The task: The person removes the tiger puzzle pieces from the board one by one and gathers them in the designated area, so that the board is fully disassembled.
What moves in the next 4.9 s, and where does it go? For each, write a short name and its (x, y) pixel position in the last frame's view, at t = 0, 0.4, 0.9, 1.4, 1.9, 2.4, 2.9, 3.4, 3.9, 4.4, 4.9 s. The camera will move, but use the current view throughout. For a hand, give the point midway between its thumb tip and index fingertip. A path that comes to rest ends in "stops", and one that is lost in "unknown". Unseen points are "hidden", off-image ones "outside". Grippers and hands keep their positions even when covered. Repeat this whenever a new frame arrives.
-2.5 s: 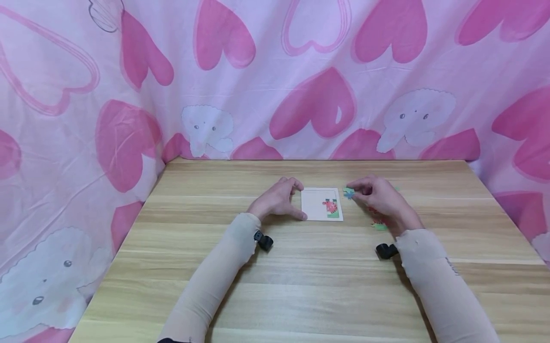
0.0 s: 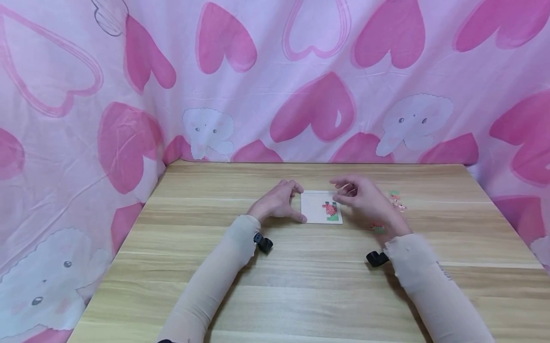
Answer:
red-orange puzzle piece with dark tabs: (330, 206) (330, 206) (330, 205) (330, 206) (330, 206) (329, 205) (331, 205) (333, 197) (341, 187) (352, 188) (351, 206)
right hand: (334, 191) (328, 199) (329, 206) (330, 208) (329, 208) (330, 208) (331, 206) (335, 196) (344, 187) (358, 187) (358, 205)

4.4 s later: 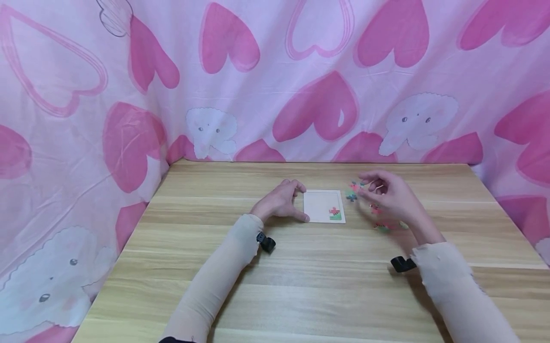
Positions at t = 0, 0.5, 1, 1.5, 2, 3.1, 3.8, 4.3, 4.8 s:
red-orange puzzle piece with dark tabs: (355, 188) (354, 205) (352, 210) stops
right hand: (361, 187) (361, 205) (358, 209) (358, 211) (357, 211) (355, 206) (336, 211) (335, 215) (334, 217)

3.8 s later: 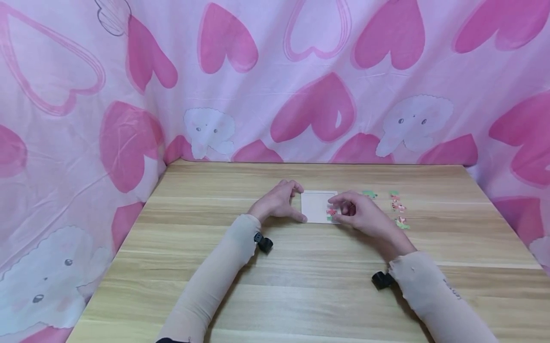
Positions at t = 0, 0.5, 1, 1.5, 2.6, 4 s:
green and red corner puzzle piece: (332, 214) (332, 215) (333, 216) (332, 216) (333, 214) (346, 201)
right hand: (333, 212) (332, 215) (331, 218) (331, 218) (332, 215) (348, 203)

